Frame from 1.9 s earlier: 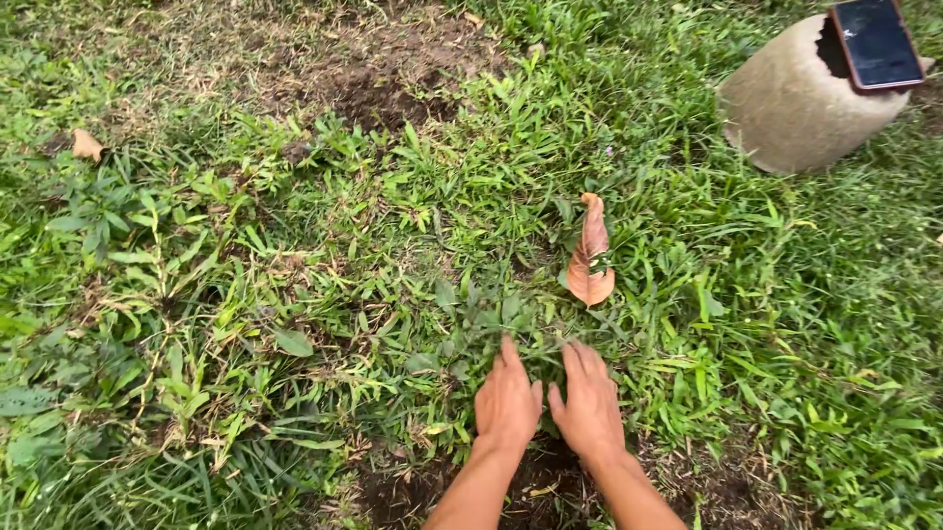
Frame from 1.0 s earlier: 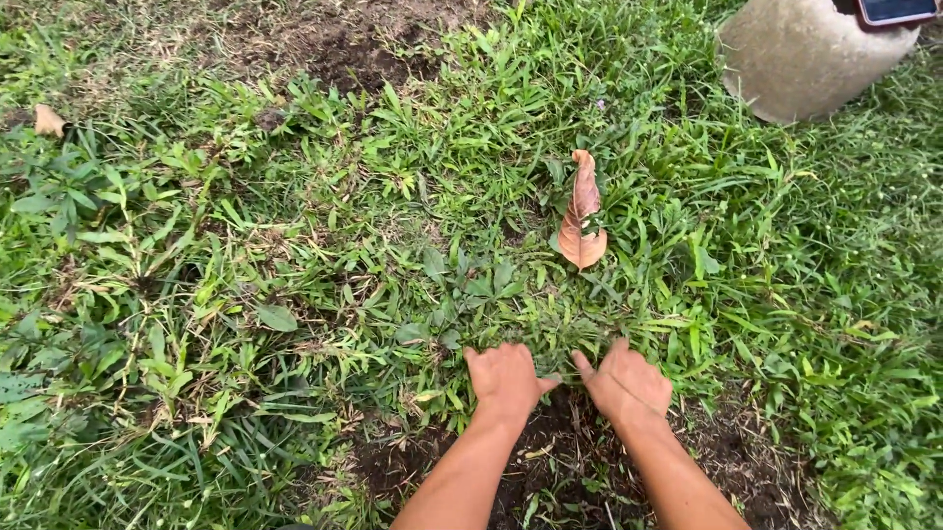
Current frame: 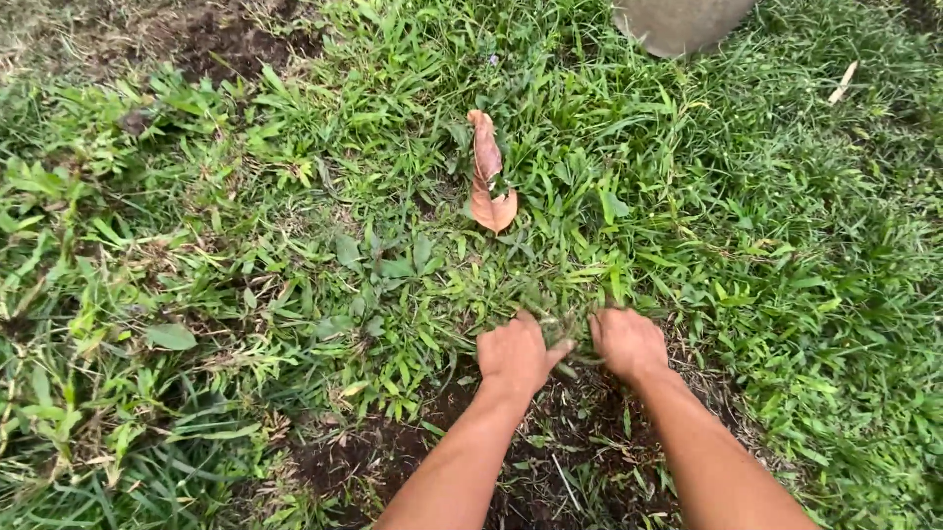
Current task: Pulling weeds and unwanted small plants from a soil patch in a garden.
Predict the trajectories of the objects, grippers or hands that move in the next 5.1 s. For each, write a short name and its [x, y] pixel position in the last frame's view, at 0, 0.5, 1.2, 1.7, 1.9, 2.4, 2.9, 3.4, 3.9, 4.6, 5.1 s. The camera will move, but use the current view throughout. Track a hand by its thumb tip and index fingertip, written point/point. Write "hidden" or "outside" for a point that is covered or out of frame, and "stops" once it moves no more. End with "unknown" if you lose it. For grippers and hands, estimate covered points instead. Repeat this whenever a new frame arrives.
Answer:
bunch of green grass and weeds: [557, 327] [550, 370] [564, 373] [461, 405] [412, 402] [335, 402] [353, 389] [460, 451] [395, 441] hidden hidden
left hand: [559, 347]/[523, 340] [535, 394]/[533, 398] [529, 384]/[546, 378] [475, 411]/[466, 419] [446, 399]/[426, 408] [376, 392]/[381, 388] [388, 399]/[392, 414] [476, 455]/[475, 479] [390, 375]/[395, 358] [501, 411]/[505, 399] [536, 340]/[534, 357]
right hand: [592, 315]/[605, 337] [609, 371]/[613, 381] [576, 390]/[572, 395] [501, 443]/[498, 459] [448, 412]/[419, 419] [386, 311]/[365, 341] [417, 316]/[405, 327] [515, 457]/[515, 481] [561, 467]/[530, 448] [576, 383]/[606, 338] [578, 357]/[596, 367]

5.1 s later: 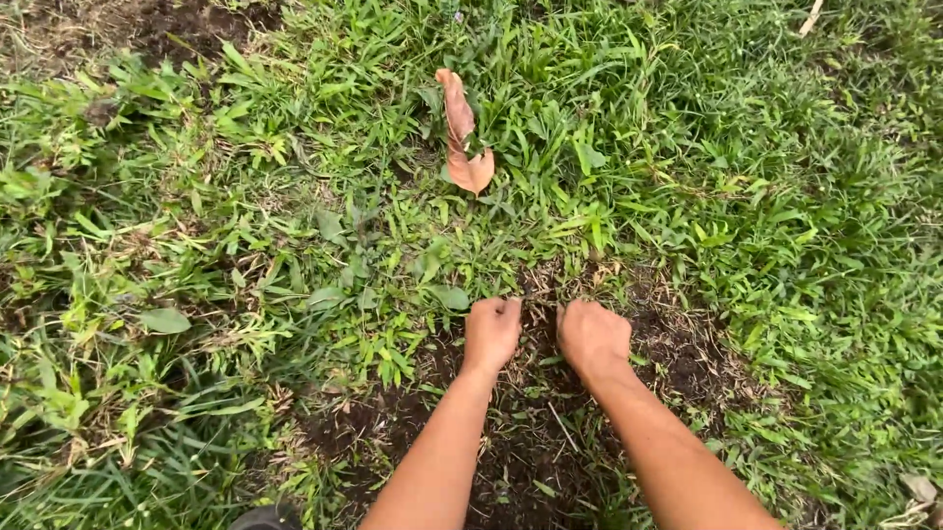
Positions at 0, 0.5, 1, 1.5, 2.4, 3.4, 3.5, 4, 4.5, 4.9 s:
small tuft of grass with roots: [539, 306] [514, 354] [574, 402] [417, 348] hidden hidden hidden hidden hidden hidden
weed bunch with broad leaves: hidden hidden hidden [367, 354] [382, 297] [416, 368] [405, 374] [390, 363] [406, 409] [398, 346]
left hand: [518, 303]/[519, 320] [503, 349]/[522, 357] [547, 420]/[567, 439] [405, 359]/[423, 383] [351, 313]/[347, 287] [387, 370]/[396, 391] [349, 366]/[360, 391] [360, 368]/[355, 370] [386, 415]/[382, 413] [379, 355]/[366, 361]
right hand: [562, 315]/[581, 323] [509, 372]/[508, 400] [564, 456]/[541, 444] [501, 395]/[525, 383] [425, 298]/[426, 289] [418, 348]/[411, 364] [408, 346]/[410, 366] [380, 338]/[390, 356] [414, 379]/[413, 400] [411, 324]/[420, 308]

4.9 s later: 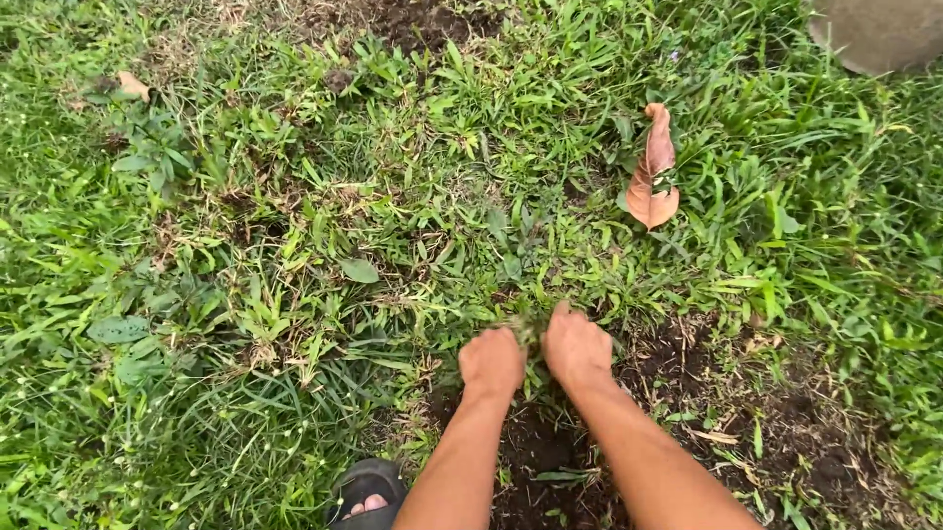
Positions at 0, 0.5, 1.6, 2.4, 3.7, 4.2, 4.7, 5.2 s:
weed bunch with broad leaves: [528, 346] [513, 383] [576, 432] hidden [342, 265] stops
leafy clump of grass with soil: hidden hidden hidden [564, 331] [597, 357] [602, 296] [619, 305] [632, 273]
left hand: [517, 350]/[501, 351] [509, 380]/[503, 384] [588, 464]/[581, 464] [383, 276]/[341, 242] [589, 358]/[574, 380] [587, 306]/[582, 282] [606, 331]/[606, 317] [626, 280]/[593, 280]
right hand: [557, 330]/[567, 318] [538, 374]/[540, 374] [599, 435]/[598, 435] [562, 334]/[578, 306] [600, 372]/[597, 390] [622, 290]/[632, 285] [619, 344]/[624, 366] [637, 285]/[672, 248]

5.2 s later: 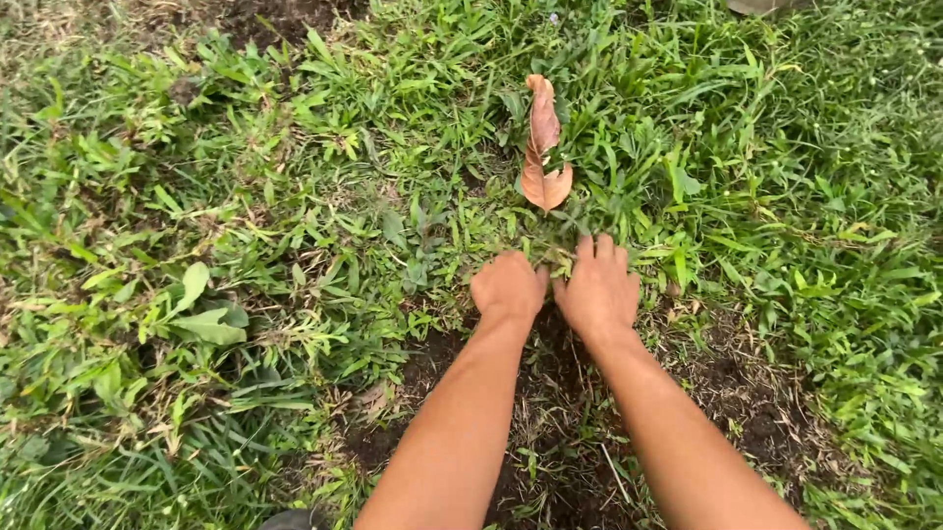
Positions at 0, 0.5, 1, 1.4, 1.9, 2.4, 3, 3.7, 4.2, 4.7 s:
leafy clump of grass with soil: [554, 265] [572, 294] [610, 372] [594, 269] [598, 376] [517, 353] [316, 328] stops
long grass runner: hidden hidden hidden hidden hidden hidden hidden [588, 460] [556, 526] [440, 483]
left hand: [547, 273]/[515, 277] [511, 304]/[509, 325] [550, 366]/[534, 372] [525, 288]/[523, 285] [545, 390]/[541, 377] [464, 419]/[481, 413] [399, 394]/[393, 369] [571, 507]/outside outside [373, 419]/[394, 428]
right hand: [556, 280]/[588, 235] [591, 313]/[604, 334] [629, 373]/[646, 366] [598, 283]/[627, 248] [593, 386]/[601, 365] [489, 393]/[506, 351] [587, 400]/[586, 406] [605, 447]/[612, 441] [579, 425]/[558, 451] [577, 394]/[563, 388]

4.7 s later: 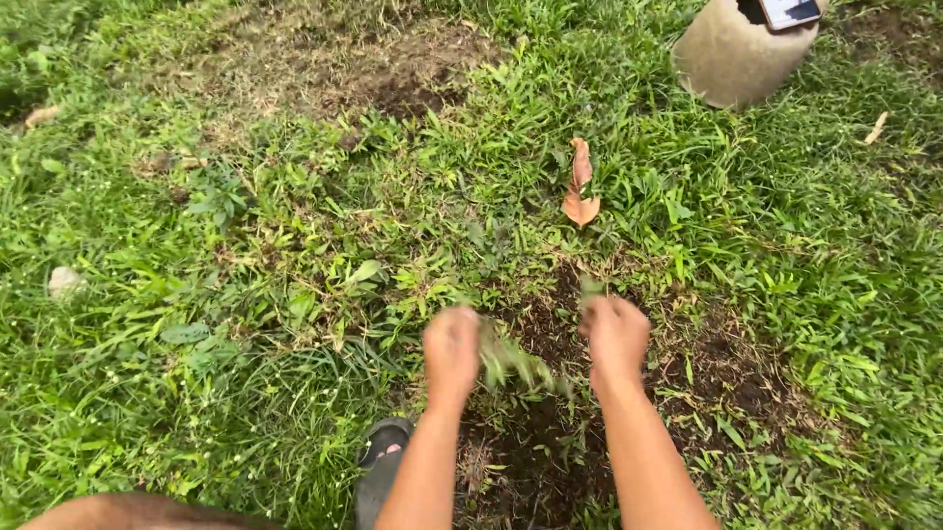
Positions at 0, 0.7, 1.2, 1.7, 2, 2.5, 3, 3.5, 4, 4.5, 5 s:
small weed with soil clod: [498, 327] [500, 328] [341, 161] hidden hidden hidden hidden hidden hidden hidden hidden
handful of small weed sprigs: hidden hidden hidden [474, 398] [482, 360] [421, 401] [451, 419] [445, 404] [466, 478] [348, 243] hidden
left hand: [470, 313]/[479, 326] [505, 354]/[511, 346] [396, 269]/[385, 260] [487, 414]/[475, 427] [495, 374]/[487, 389] [441, 392]/[406, 401] [446, 452]/[443, 448] [466, 397]/[449, 425] [459, 482]/[456, 479] [382, 307]/[375, 315] [595, 373]/[605, 377]
right hand: [592, 303]/[584, 303] [618, 409]/[617, 419] [572, 430]/[579, 438] [577, 411]/[592, 392] [574, 414]/[584, 419] [466, 379]/[472, 383] [477, 478]/[482, 489] [522, 405]/[537, 417] [523, 470]/[531, 484] [523, 376]/[509, 378] [820, 438]/[761, 398]

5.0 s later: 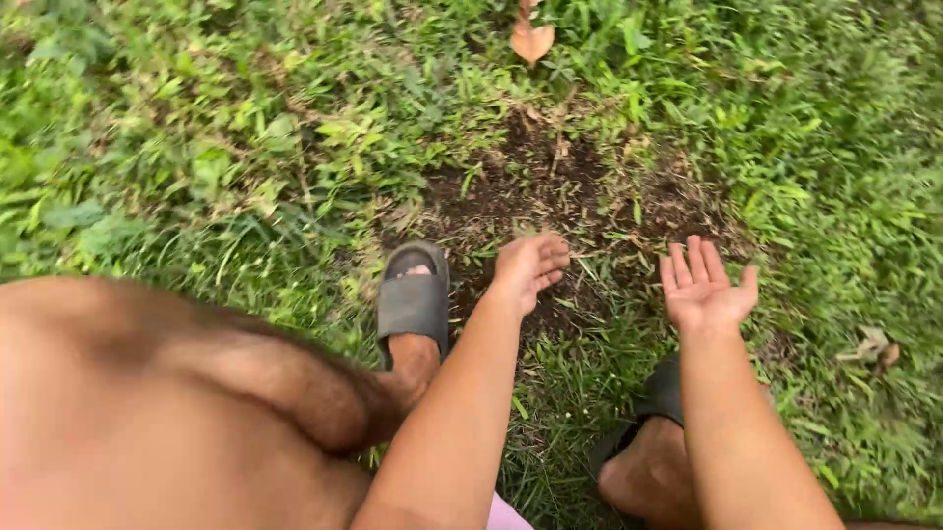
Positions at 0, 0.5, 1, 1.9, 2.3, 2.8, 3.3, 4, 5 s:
tuft of thin grass blades: [589, 353] [589, 353] [582, 371] outside hidden hidden hidden hidden hidden
clump of short green grass: hidden [750, 347] [750, 347] [750, 347] [716, 324] [718, 334] [684, 368] [679, 361] [694, 376]
left hand: [545, 232]/[555, 236] [620, 379]/[623, 354] [598, 359]/[582, 361] [601, 200]/[573, 169] [667, 342]/[690, 299] [666, 334]/[664, 335] [649, 380]/[625, 379] [613, 372]/[602, 377] [656, 344]/[639, 343]
right hand: [751, 267]/[701, 239] [666, 346]/[654, 347] [622, 373]/[627, 391] [691, 338]/[716, 322] [689, 350]/[697, 345] [711, 349]/[721, 352] [661, 386]/[665, 401] [671, 386]/[664, 386] [709, 388]/[718, 409]

